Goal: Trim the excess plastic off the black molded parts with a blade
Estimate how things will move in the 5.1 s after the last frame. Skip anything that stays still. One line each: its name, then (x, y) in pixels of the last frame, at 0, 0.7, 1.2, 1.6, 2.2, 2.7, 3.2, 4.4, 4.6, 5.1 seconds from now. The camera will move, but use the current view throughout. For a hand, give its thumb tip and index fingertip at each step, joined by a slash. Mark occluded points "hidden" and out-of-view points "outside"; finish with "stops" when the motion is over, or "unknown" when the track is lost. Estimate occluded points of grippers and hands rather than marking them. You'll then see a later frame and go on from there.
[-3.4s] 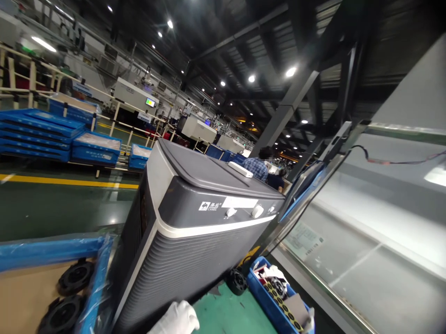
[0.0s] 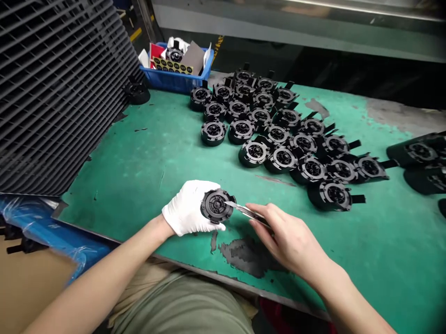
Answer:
slim metal trimming knife: (247, 212) (245, 213) (244, 215) (237, 211) (235, 214) (234, 211) (235, 211) (232, 209) (231, 209) (236, 211)
right hand: (256, 221)/(249, 209) (252, 223)/(245, 207) (253, 222)/(244, 211) (250, 218)/(241, 210) (258, 223)/(241, 212) (255, 214)/(239, 207) (254, 216)/(242, 208) (258, 212)/(239, 207) (256, 209)/(239, 206) (257, 209)/(242, 205)

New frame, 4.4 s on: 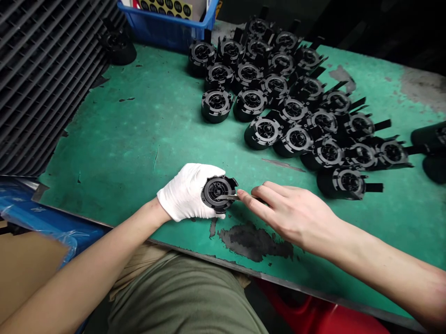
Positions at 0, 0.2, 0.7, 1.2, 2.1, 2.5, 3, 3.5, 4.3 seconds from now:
black round molded plastic part: (219, 192) (219, 193) (219, 193) (219, 194) (218, 194) (218, 193) (218, 194) (219, 195) (216, 200)
slim metal trimming knife: (236, 197) (235, 196) (239, 198) (242, 207) (238, 209) (236, 209) (236, 210) (235, 214) (252, 196)
left hand: (227, 221)/(224, 174) (228, 220)/(224, 174) (228, 220)/(225, 177) (227, 226)/(218, 186) (226, 227)/(219, 188) (226, 227)/(218, 189) (225, 227)/(220, 182) (228, 225)/(223, 180) (211, 209)/(222, 175)
right hand: (265, 200)/(243, 194) (263, 198)/(243, 194) (265, 197)/(247, 192) (257, 219)/(247, 205) (256, 224)/(245, 209) (265, 228)/(243, 209) (265, 229)/(242, 209) (260, 229)/(241, 213) (263, 202)/(258, 192)

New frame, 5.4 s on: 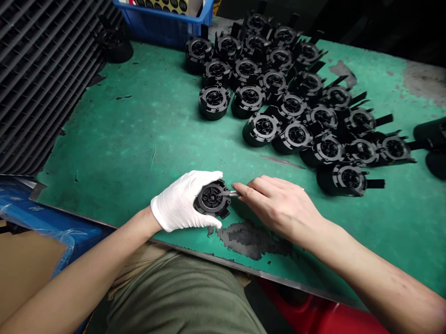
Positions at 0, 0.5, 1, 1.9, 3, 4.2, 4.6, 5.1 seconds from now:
right hand: (244, 195)/(239, 187) (243, 194)/(238, 188) (242, 190)/(236, 184) (247, 194)/(240, 186) (252, 208)/(238, 194) (250, 192)/(237, 187) (245, 187)/(234, 187) (256, 204)/(242, 193)

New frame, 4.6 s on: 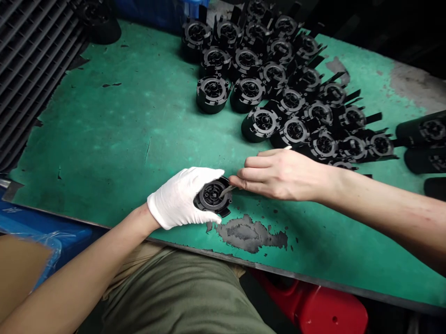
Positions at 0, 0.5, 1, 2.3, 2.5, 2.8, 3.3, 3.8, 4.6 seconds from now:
black round molded plastic part: (213, 196) (214, 197) (214, 197) hidden hidden (211, 208) (216, 211) stops
slim metal trimming knife: (231, 187) (234, 194) (233, 196) hidden hidden (249, 187) (244, 199) (237, 205) (235, 207)
right hand: (246, 184)/(234, 183) (257, 201)/(242, 190) (257, 205)/(242, 191) unknown

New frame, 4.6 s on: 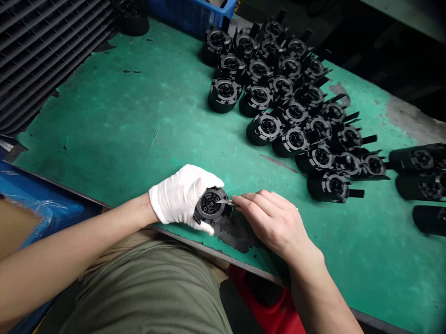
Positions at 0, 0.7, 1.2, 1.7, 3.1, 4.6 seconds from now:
black round molded plastic part: (211, 204) (208, 199) (203, 197) (203, 197) (201, 196) (210, 207)
slim metal trimming knife: (231, 201) (240, 194) (225, 203) (227, 207) (244, 196) (222, 207)
left hand: (221, 235)/(217, 196) (211, 195)/(222, 172) (207, 176)/(211, 176) (207, 175)/(211, 177) (210, 203)/(206, 166) (218, 237)/(215, 177)
right hand: (244, 207)/(235, 201) (250, 196)/(243, 189) (236, 208)/(230, 201) (240, 210)/(232, 208) (248, 202)/(244, 194) (234, 230)/(224, 209)

